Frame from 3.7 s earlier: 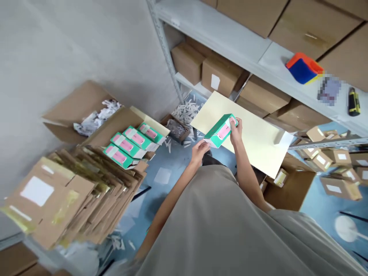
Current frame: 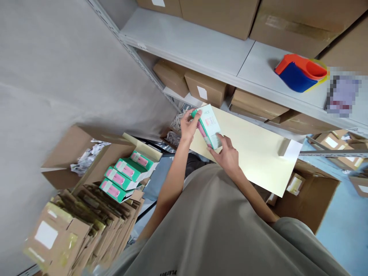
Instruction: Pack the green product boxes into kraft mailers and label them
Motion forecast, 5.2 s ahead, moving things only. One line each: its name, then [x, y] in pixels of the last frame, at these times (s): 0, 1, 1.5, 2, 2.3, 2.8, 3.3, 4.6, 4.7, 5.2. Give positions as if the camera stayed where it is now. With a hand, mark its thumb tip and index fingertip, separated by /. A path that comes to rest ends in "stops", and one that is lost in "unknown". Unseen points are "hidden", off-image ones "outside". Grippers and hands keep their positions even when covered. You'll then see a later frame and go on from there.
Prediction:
green product box: [208, 126] [208, 126] [212, 129] [213, 129] [213, 129] [212, 134] [206, 133] [205, 119] stops
left hand: [201, 110]/[198, 112] [211, 143]/[209, 134] [213, 146]/[204, 134] [212, 147]/[200, 140] [204, 141]/[197, 139] [200, 140]/[204, 142] [200, 136]/[201, 140] [123, 201]/[114, 198] [106, 220]/[99, 218] [84, 262]/[81, 260]
right hand: [209, 147]/[216, 134] [221, 139]/[219, 135] [211, 120]/[217, 109] [222, 117]/[219, 111] [224, 118]/[221, 113] [217, 119]/[219, 120] [207, 122]/[210, 122] [130, 189]/[131, 187] [111, 208]/[114, 205] [87, 233]/[99, 228]

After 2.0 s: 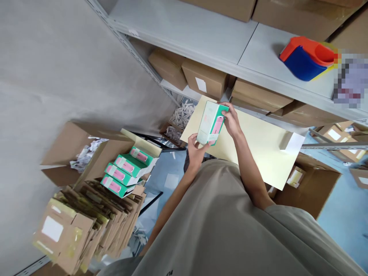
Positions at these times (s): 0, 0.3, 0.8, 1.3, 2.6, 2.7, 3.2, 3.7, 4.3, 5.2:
green product box: [212, 123] [213, 123] [211, 128] [205, 128] [204, 112] stops
kraft mailer box: [62, 235] [62, 235] [62, 235] [62, 235] [62, 235] [62, 235] [62, 235] [48, 253] [70, 173] [239, 137]
left hand: [211, 142]/[198, 135] [203, 136]/[195, 133] [199, 135]/[204, 137] [199, 131]/[201, 134] [123, 197]/[114, 194] [107, 216]/[100, 214] [89, 254]/[87, 252] [81, 261]/[83, 257] [55, 236]/[62, 223] [217, 130]/[217, 125]
right hand: [221, 110]/[218, 104] [224, 111]/[221, 106] [216, 113]/[219, 113] [206, 116]/[209, 116] [130, 185]/[130, 183] [112, 203]/[114, 201] [91, 227]/[102, 222] [53, 258]/[74, 240] [121, 186]/[135, 173] [254, 152]/[255, 150]

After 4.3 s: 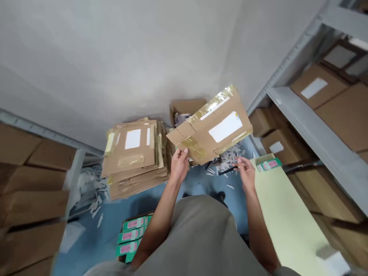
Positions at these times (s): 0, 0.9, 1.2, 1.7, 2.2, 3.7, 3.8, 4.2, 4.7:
kraft mailer box: [212, 126] [298, 204] [292, 202] [287, 200] [296, 204] [277, 200] [277, 200] [273, 200] [277, 198]
left hand: [188, 148]/[186, 144] [288, 184]/[288, 180] [291, 188]/[288, 181] [282, 191]/[279, 180] [292, 195]/[293, 181] [279, 185]/[273, 185] [279, 185]/[273, 185] [276, 188]/[270, 184] unknown
right hand: [238, 159]/[237, 158] [309, 228]/[306, 228] [314, 228]/[302, 222] [312, 215]/[306, 216] [319, 221]/[318, 218] [305, 215]/[290, 208] [304, 214]/[291, 209] [289, 217]/[282, 214] [297, 213]/[294, 214]

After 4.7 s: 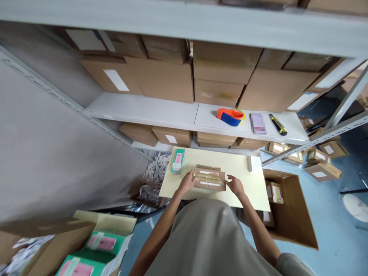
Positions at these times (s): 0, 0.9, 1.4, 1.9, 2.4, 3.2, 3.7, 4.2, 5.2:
orange and blue tape dispenser: [231, 117] [223, 131] [210, 173] [209, 186] [210, 186] [218, 179] [215, 178] [215, 178] [245, 186]
right hand: [222, 177]/[224, 175] [219, 139]/[224, 133] [208, 176]/[206, 177] [207, 194]/[210, 187] [210, 195]/[213, 186] [213, 181]/[221, 183] [210, 179]/[220, 182] [209, 180]/[219, 183] [234, 190]/[246, 192]

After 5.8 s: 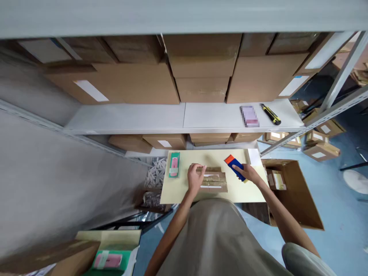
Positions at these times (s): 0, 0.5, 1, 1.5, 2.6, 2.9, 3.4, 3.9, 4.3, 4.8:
kraft mailer box: [212, 181] [212, 181] [212, 181] [212, 181] [209, 169] [209, 174] [208, 171] [209, 178] [182, 196] outside
orange and blue tape dispenser: [236, 168] [214, 110] [215, 112] [215, 117] [219, 116] stops
left hand: [204, 166]/[203, 168] [213, 129]/[215, 115] [215, 135]/[214, 118] [225, 140]/[221, 122] [197, 182]/[195, 172] [197, 189]/[198, 181] [187, 171]/[189, 169] [203, 184]/[192, 175] [174, 202]/[170, 193] outside
right hand: [231, 165]/[237, 173] [215, 119]/[217, 113] [215, 120]/[216, 115] [218, 122]/[217, 112] [222, 179]/[225, 168] [220, 184]/[222, 176] [232, 167]/[224, 169] [213, 180]/[224, 170] [196, 190]/[207, 169] outside/[123, 242]

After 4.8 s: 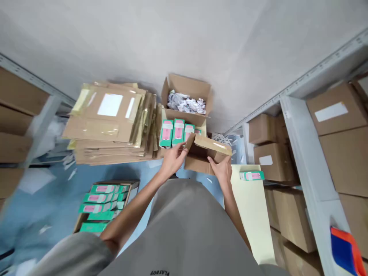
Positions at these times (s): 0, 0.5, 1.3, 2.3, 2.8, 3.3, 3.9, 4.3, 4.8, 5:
kraft mailer box: [206, 154] [157, 122] [159, 105] [157, 105] [159, 105] [159, 106] [155, 108] [155, 115] [173, 124] [193, 134]
crumpled paper wad: hidden hidden [191, 104] [179, 114] [166, 129] stops
crumpled paper wad: hidden hidden hidden hidden [189, 102] [193, 107] [183, 138] [195, 146] stops
left hand: [186, 149]/[187, 143] [147, 128]/[150, 129] [157, 124]/[161, 114] [156, 124]/[161, 112] [152, 124]/[161, 112] [151, 124]/[161, 113] [152, 125]/[162, 113] [152, 127]/[161, 113] [160, 132]/[168, 115] [175, 137]/[184, 121]
right hand: [210, 157]/[223, 156] [193, 129]/[192, 132] [187, 102]/[188, 100] [177, 105]/[180, 110] [189, 105]/[190, 101] [194, 103]/[194, 101] [169, 132]/[173, 126] [195, 137]/[194, 129] [205, 144]/[207, 138] [217, 153]/[219, 147]

